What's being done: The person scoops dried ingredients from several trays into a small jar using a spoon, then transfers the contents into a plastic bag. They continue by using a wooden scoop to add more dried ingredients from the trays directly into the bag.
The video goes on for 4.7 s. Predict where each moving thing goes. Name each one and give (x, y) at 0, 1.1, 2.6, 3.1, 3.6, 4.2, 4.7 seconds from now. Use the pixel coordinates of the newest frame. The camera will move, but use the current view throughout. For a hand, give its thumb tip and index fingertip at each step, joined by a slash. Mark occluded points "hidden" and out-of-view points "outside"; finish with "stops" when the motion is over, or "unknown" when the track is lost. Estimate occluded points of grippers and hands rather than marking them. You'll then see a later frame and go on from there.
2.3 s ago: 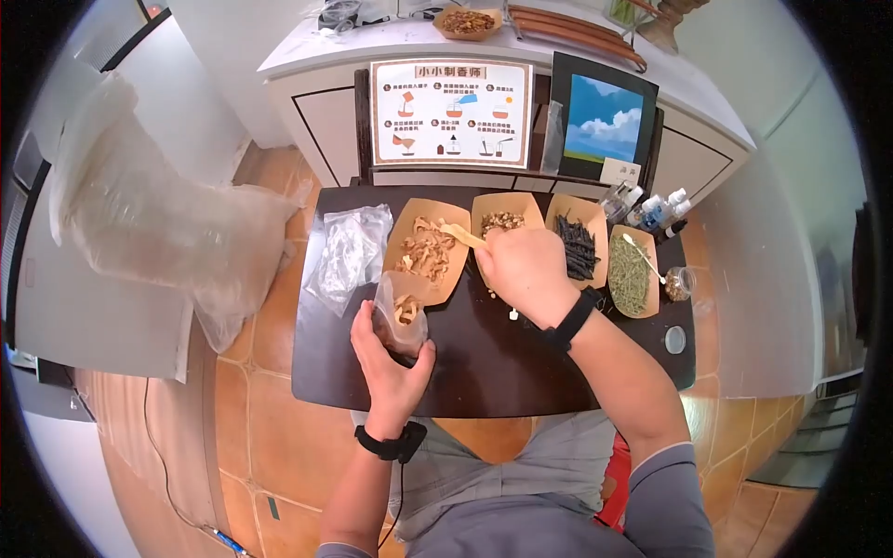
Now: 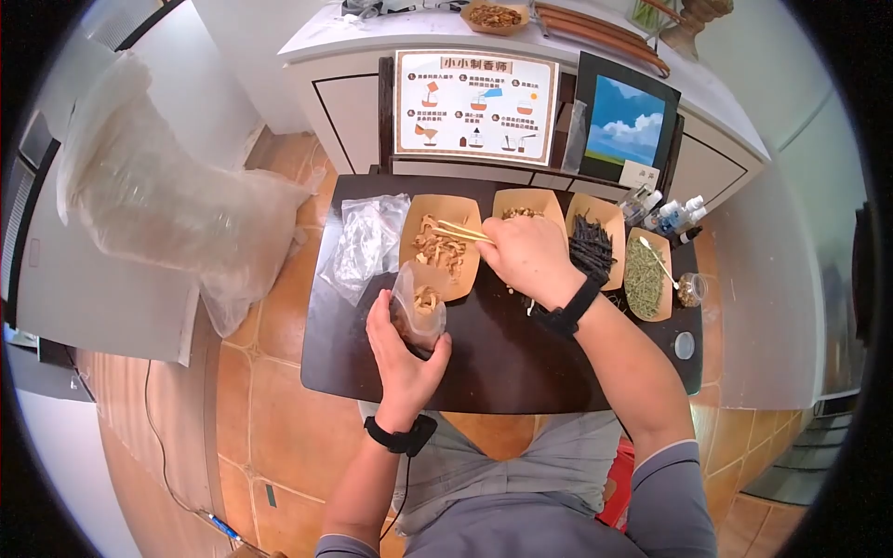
bamboo tongs: (469, 234) (483, 235) (482, 234) (487, 235) (464, 240) (494, 236) (473, 295)
right hand: (480, 246)/(496, 246) (499, 252)/(513, 255) (493, 242)/(503, 245) (502, 245)/(515, 247) (480, 251)/(489, 245) (508, 248)/(514, 248) (496, 311)/(500, 304)

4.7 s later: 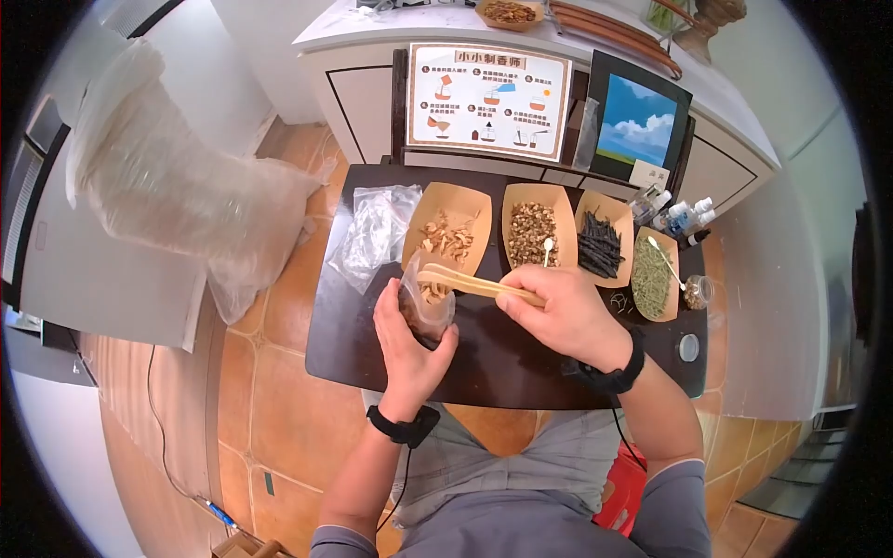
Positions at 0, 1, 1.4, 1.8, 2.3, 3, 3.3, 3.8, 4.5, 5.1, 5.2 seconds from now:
small clear plastic bag of dried ingredients: (427, 300) (424, 302) (417, 305) (414, 301) (418, 299) (419, 299) (419, 299) (416, 307) (449, 313) (463, 317) (464, 318)
bamboo tongs: (481, 286) (484, 248) (457, 232) (479, 230) (477, 242) (486, 239) (501, 248) (489, 257) (469, 262) (471, 251) (464, 264)
left hand: (447, 328)/(394, 280) (443, 331)/(381, 279) (438, 329)/(369, 281) (437, 326)/(371, 282) (438, 325)/(377, 281) (438, 325)/(378, 281) (438, 324)/(377, 281) (439, 329)/(373, 283) (455, 339)/(416, 281) (463, 348)/(435, 282) (464, 348)/(436, 283)
right hand: (504, 302)/(508, 296) (495, 260)/(510, 262) (464, 246)/(474, 237) (491, 243)/(509, 246) (489, 258)/(505, 256) (501, 256)/(517, 260) (520, 263)/(532, 270) (517, 272)/(530, 282) (487, 278)/(502, 279) (488, 268)/(502, 267) (486, 276)/(499, 275)

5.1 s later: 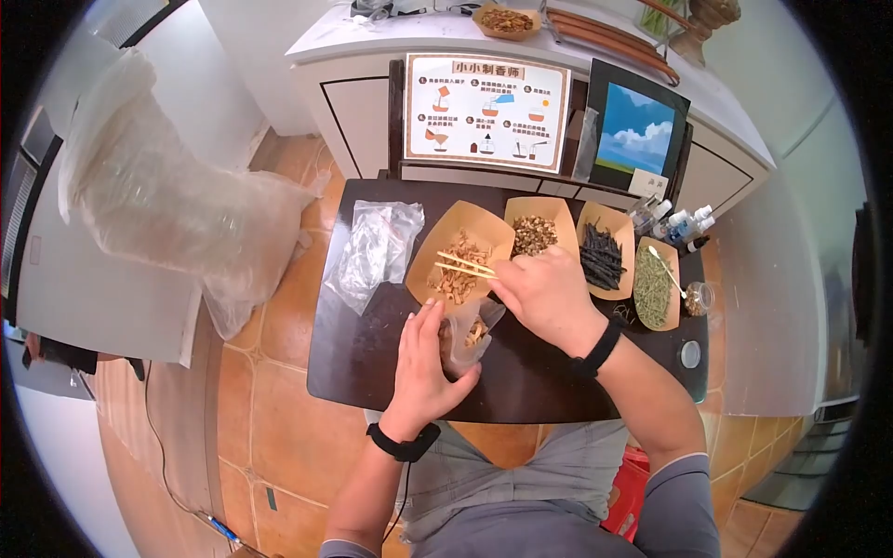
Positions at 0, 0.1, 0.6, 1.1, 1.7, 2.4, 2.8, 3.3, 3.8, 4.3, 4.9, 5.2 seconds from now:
small clear plastic bag of dried ingredients: (467, 335) (469, 336) (471, 340) (472, 340) (453, 334) (454, 334) (452, 331) (448, 333) (448, 315) (457, 324) (440, 334) (442, 331)
bamboo tongs: (474, 269) (468, 282) (486, 296) (482, 278) (514, 266) (511, 256) (524, 270) (500, 323) (506, 311) (506, 339) (475, 362) (512, 337)
left hand: (468, 365)/(438, 301) (468, 366)/(439, 302) (472, 370)/(441, 305) (474, 372)/(442, 307) (463, 361)/(414, 301) (467, 362)/(411, 300) (470, 362)/(408, 298) (471, 359)/(403, 296) (475, 339)/(400, 288) (482, 356)/(408, 289) (475, 357)/(402, 296) (469, 361)/(393, 297)
right hand: (492, 285)/(507, 285) (490, 294)/(504, 292) (513, 306)/(528, 303) (505, 292)/(520, 290) (533, 274)/(546, 271) (528, 266)/(540, 265) (554, 285)/(567, 289) (527, 340)/(546, 339) (532, 328)/(552, 328) (529, 362)/(548, 364) (503, 387)/(522, 380) (544, 354)/(564, 352)

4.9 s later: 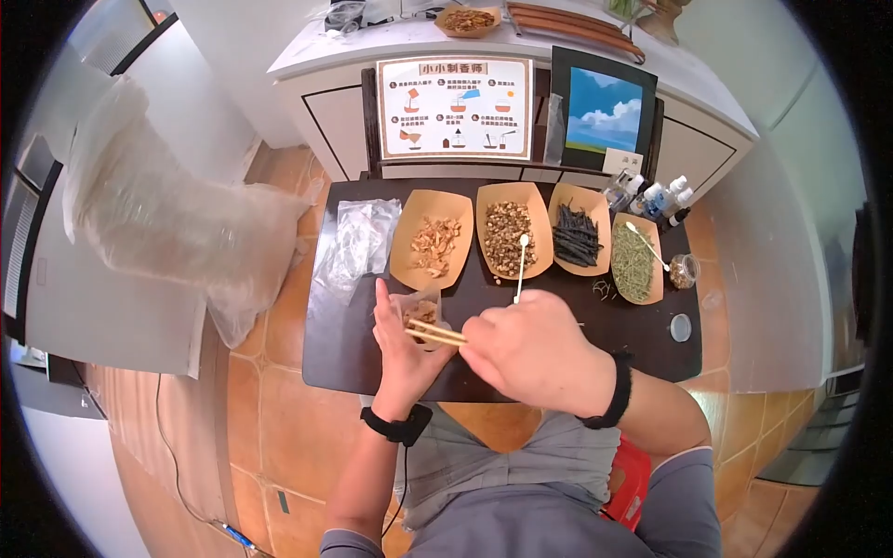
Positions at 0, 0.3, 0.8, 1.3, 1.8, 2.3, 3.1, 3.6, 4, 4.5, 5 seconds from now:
bamboo tongs: (442, 335) (477, 311) (465, 270) (462, 265) (477, 262) (463, 253) (458, 243) (470, 282) (472, 257) (472, 245) (458, 240)
left hand: (456, 339)/(379, 282) (451, 343)/(373, 285) (439, 338)/(355, 292) stops
right hand: (471, 358)/(488, 350) (509, 325)/(528, 322) (499, 278)/(504, 278) (486, 275)/(498, 272) (508, 273)/(525, 276) (494, 264)/(508, 267) (475, 251)/(491, 254) (493, 294)/(504, 295) (496, 270)/(512, 275) (491, 252)/(503, 247) (480, 245)/(491, 237)

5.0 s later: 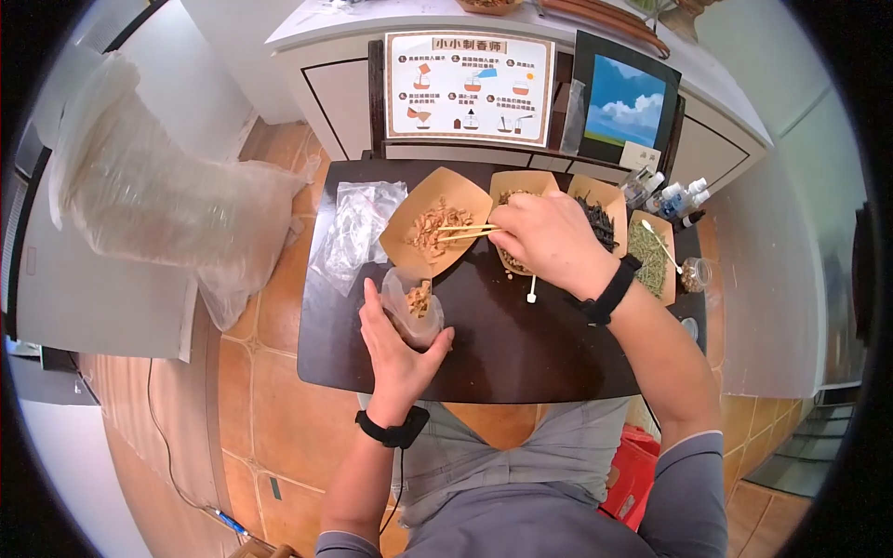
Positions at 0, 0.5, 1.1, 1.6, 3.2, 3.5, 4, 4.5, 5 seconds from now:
bamboo tongs: (472, 232) (493, 253) (489, 235) (478, 251) (488, 243) (510, 248) (457, 298) (498, 246) (483, 255)
right hand: (496, 238)/(508, 230) (518, 260)/(529, 255) (503, 251)/(524, 261) (490, 272)/(511, 277) (502, 257)/(518, 259) (530, 258)/(547, 264) (483, 300)/(501, 298) (517, 254)/(535, 260) (501, 269)/(519, 270)

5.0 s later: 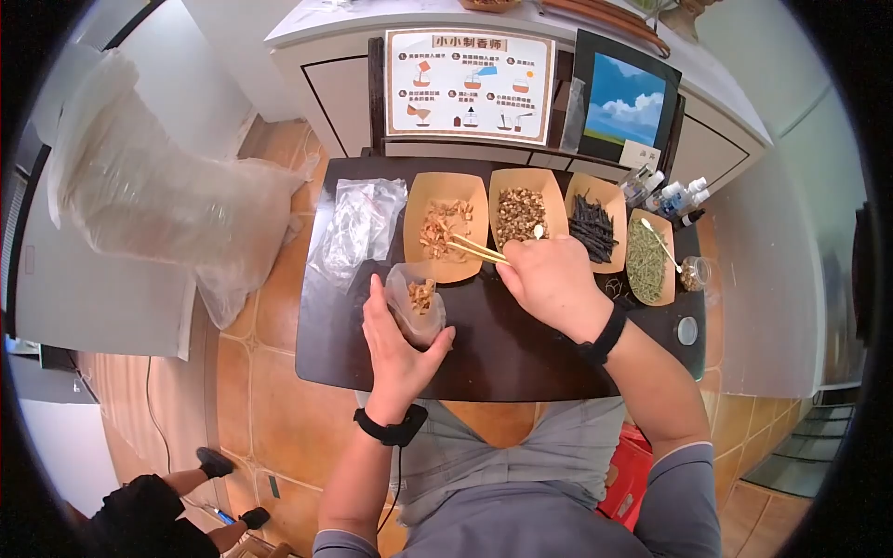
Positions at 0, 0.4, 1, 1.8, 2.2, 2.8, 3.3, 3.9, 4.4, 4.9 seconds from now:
bamboo tongs: (483, 252) (501, 251) (479, 255) (461, 241) (461, 246) (497, 269) (474, 283) (478, 242) (473, 239) (461, 234)
right hand: (501, 266)/(519, 267) (521, 266)/(540, 271) (505, 271)/(527, 276) (477, 256)/(498, 259) (476, 261)/(493, 265) (513, 289)/(534, 294) (498, 303)/(521, 305) (493, 254)/(513, 259) (489, 252)/(510, 257) (478, 250)/(495, 250)

